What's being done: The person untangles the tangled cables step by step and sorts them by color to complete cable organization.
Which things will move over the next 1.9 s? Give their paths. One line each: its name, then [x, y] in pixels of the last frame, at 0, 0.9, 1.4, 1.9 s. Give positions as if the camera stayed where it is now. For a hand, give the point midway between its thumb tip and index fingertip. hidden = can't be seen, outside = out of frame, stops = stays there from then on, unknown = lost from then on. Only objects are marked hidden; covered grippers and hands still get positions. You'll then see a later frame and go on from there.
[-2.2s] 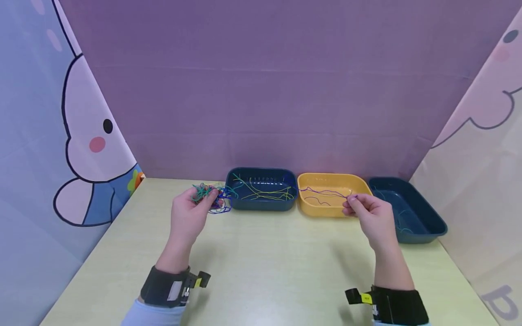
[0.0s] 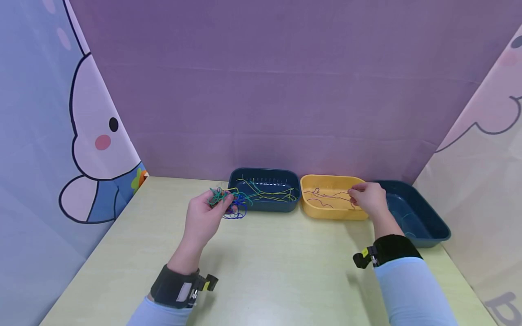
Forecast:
right hand: [343, 189] [344, 176] [335, 188] unknown

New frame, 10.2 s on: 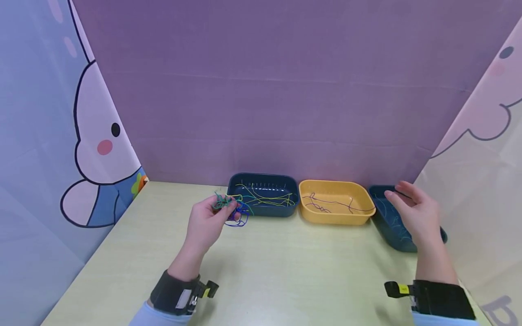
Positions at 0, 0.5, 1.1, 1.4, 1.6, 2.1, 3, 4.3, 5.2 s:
tangled bundle of colored cables: [232, 207] [232, 208] [236, 209] [241, 213] [243, 214] [246, 217] [249, 218] [231, 208] [212, 199]
blue cable: hidden hidden hidden hidden hidden [255, 232] [260, 230] [273, 217] [310, 207]
left hand: [235, 202] [235, 202] [239, 204] [243, 206] [245, 207] [249, 210] [251, 212] [235, 203] [223, 195]
right hand: [384, 186] [358, 198] [333, 203] [304, 213] [287, 220] [262, 231] [265, 228] [296, 217] [327, 206]

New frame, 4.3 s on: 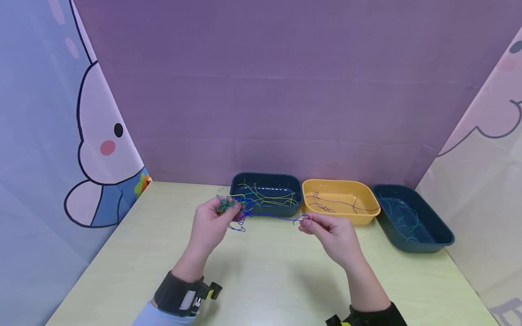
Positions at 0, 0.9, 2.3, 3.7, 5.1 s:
tangled bundle of colored cables: [233, 208] [214, 199] [205, 198] [196, 193] [182, 190]
blue cable: [276, 217] [314, 207] [340, 187] [338, 203] [337, 203]
left hand: [237, 203] [225, 196] [215, 193] [206, 189] [193, 186]
right hand: [299, 218] [331, 206] [357, 189] [354, 195] [293, 220]

